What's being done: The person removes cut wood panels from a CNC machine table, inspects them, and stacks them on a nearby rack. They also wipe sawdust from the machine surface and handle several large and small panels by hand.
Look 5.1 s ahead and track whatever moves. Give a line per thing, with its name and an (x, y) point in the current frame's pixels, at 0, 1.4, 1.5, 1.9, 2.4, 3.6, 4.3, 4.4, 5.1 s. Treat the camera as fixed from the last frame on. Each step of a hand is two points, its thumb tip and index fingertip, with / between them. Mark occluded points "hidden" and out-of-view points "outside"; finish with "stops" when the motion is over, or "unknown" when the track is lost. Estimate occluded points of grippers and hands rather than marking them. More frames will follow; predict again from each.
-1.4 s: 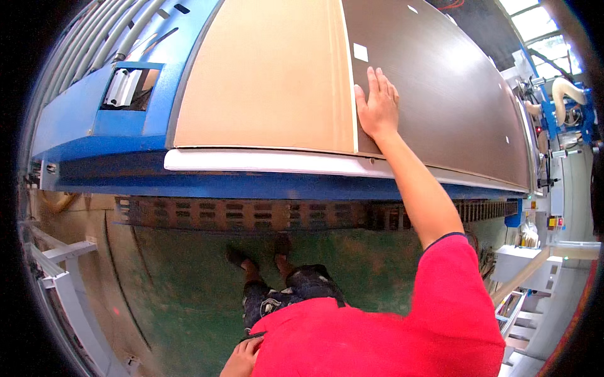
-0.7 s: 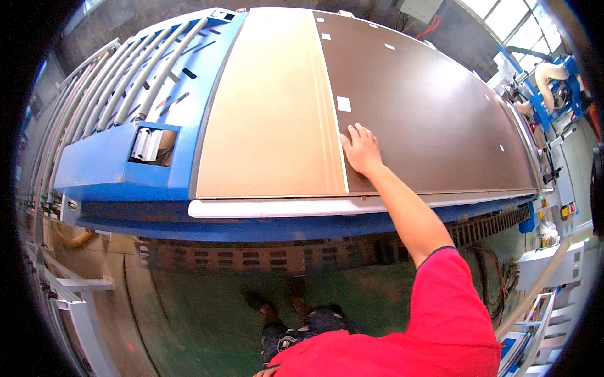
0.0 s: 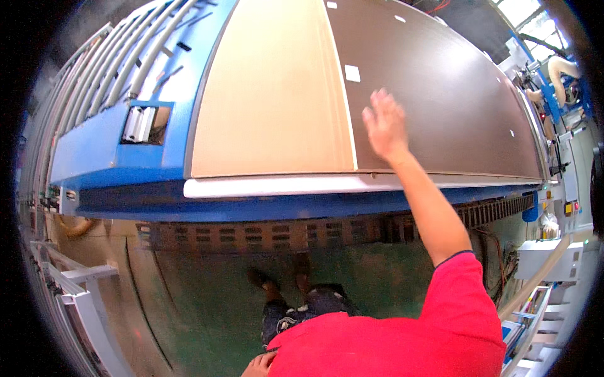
right hand: (363, 115)/(374, 97) (336, 351)/(337, 351) outside (297, 376)/(297, 376) outside (429, 376)/outside outside outside (490, 347)/(489, 347)

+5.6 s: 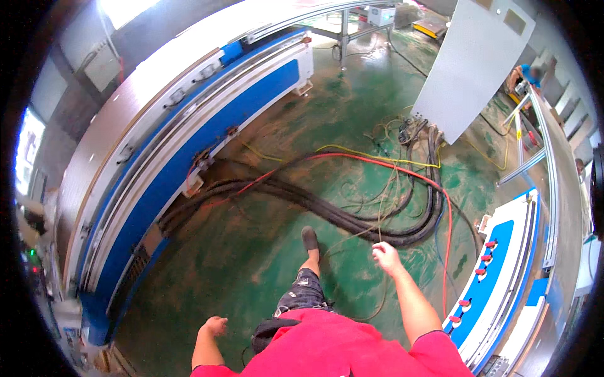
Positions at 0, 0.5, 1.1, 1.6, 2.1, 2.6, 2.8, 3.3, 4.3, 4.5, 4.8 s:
left hand: (226, 319)/(225, 323) (320, 112)/(319, 114) (290, 60)/(288, 64) (273, 17)/(266, 18) (267, 25)/(258, 25) (260, 27)/(251, 27) (264, 20)/(256, 20) (278, 16)/(268, 18) (267, 14)/(268, 15) (263, 13)/(262, 16) (264, 12)/(262, 14)
right hand: (374, 252)/(373, 249) (404, 242)/(400, 244) (365, 58)/(364, 58) (344, 38)/(343, 39) (306, 4)/(304, 3) (302, 10)/(298, 8) stops

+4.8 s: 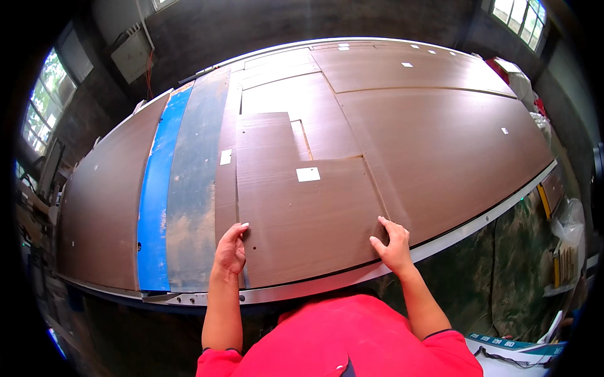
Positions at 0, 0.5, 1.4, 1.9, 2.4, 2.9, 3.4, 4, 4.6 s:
brown notched wood panel: (307, 217) (309, 207) (436, 165) (421, 186) (419, 191) (428, 181) stops
small rectangular wood offcut: (302, 140) (302, 140) (302, 140) (302, 140) (302, 140) (302, 140) (300, 139) (296, 144) (297, 169)
thin wood sliver: hidden hidden (330, 165) (330, 165) (330, 165) (330, 165) (336, 161) (327, 194) (327, 194)
left hand: (243, 229)/(241, 225) (253, 221)/(245, 208) (303, 206)/(315, 209) (271, 230)/(283, 233) (275, 235)/(288, 238) (302, 206)/(303, 207) (315, 178)/(310, 161) (319, 163)/(309, 152) (323, 150)/(318, 136)
right hand: (373, 240)/(382, 219) (360, 268)/(369, 237) (469, 198)/(477, 187) (467, 207)/(465, 200) (470, 216)/(469, 220) (421, 217)/(425, 211) (397, 216)/(400, 205) (358, 157)/(358, 148) (366, 154)/(369, 144)

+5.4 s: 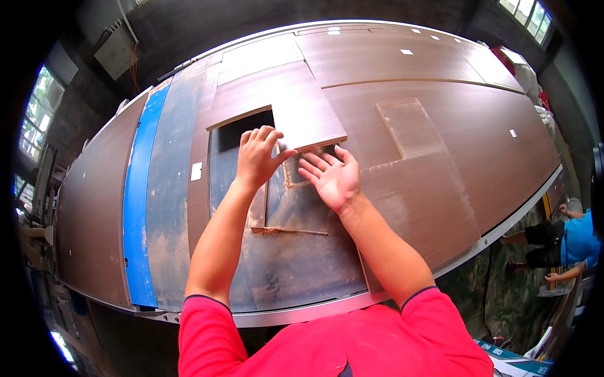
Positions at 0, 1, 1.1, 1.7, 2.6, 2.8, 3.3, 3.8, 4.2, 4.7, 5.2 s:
brown L-shaped wood panel: (281, 96) (283, 98) (281, 99) (271, 95) (286, 173) (294, 191) (359, 214) (424, 219) (428, 224) (468, 236) (483, 189)
left hand: (294, 153)/(280, 137) (294, 156)/(279, 141) (294, 156)/(278, 141) (259, 136)/(271, 138) (251, 182)/(271, 173) (252, 198)/(270, 191) (315, 266)/(329, 250) (392, 284)/(394, 264) (365, 258)/(365, 242) (351, 204)/(351, 188) (409, 177)/(389, 176)
right hand: (337, 147)/(318, 151) (366, 138)/(353, 146) (365, 138)/(353, 145) (327, 130)/(320, 124) (349, 271)/(351, 240) (347, 295)/(351, 262) (384, 317)/(388, 287) (438, 328)/(440, 299) (458, 345)/(460, 316) (533, 340)/(527, 323) unknown

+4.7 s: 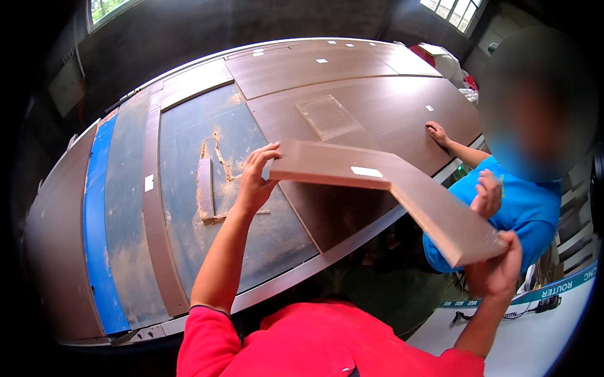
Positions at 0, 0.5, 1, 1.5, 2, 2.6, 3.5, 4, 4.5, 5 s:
brown L-shaped wood panel: (392, 174) (385, 128) (319, 138) (316, 164) (330, 163) stops
long narrow brown wood strip: (150, 186) (150, 186) (150, 186) (150, 186) (150, 186) (150, 190) (190, 218) (226, 284) (232, 290) (392, 279)
left hand: (282, 172)/(279, 156) (315, 122)/(302, 127) (251, 128)/(251, 145) (249, 166)/(252, 180) (255, 198)/(240, 195) (175, 256)/(148, 249) (178, 219)/(199, 225) (212, 307)/(228, 275) (327, 367)/(320, 332) outside/(366, 366)
right hand: (504, 233)/(487, 223) (503, 100)/(483, 99) (383, 215)/(378, 207) (372, 246)/(367, 240) (346, 230)/(345, 220) (233, 268)/(227, 253) (252, 325)/(246, 292) (357, 375)/(354, 335) (352, 372)/(372, 340) outside/(365, 366)

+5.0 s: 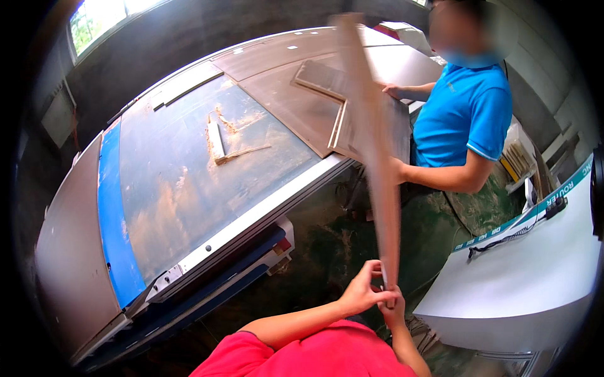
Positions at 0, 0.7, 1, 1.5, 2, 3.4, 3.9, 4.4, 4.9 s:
long narrow brown wood strip: (377, 165) (527, 231) (512, 205) (513, 176) (473, 141) (523, 133) (527, 145) (543, 165) (553, 179)
left hand: (395, 293)/(383, 263) (374, 268)/(366, 266) (376, 256)/(366, 255) (412, 195)/(404, 197) (454, 163)/(449, 166) (519, 146)/(518, 147) (530, 153)/(529, 153) (544, 167)/(542, 168) (552, 175)/(550, 177)
right hand: (376, 302)/(387, 284) (433, 315)/(446, 297) (440, 297)/(448, 281) (456, 256)/(462, 247) (462, 212)/(465, 206) (509, 156)/(512, 159) (522, 178)/(525, 182) (536, 190)/(538, 192) (551, 200)/(552, 202)

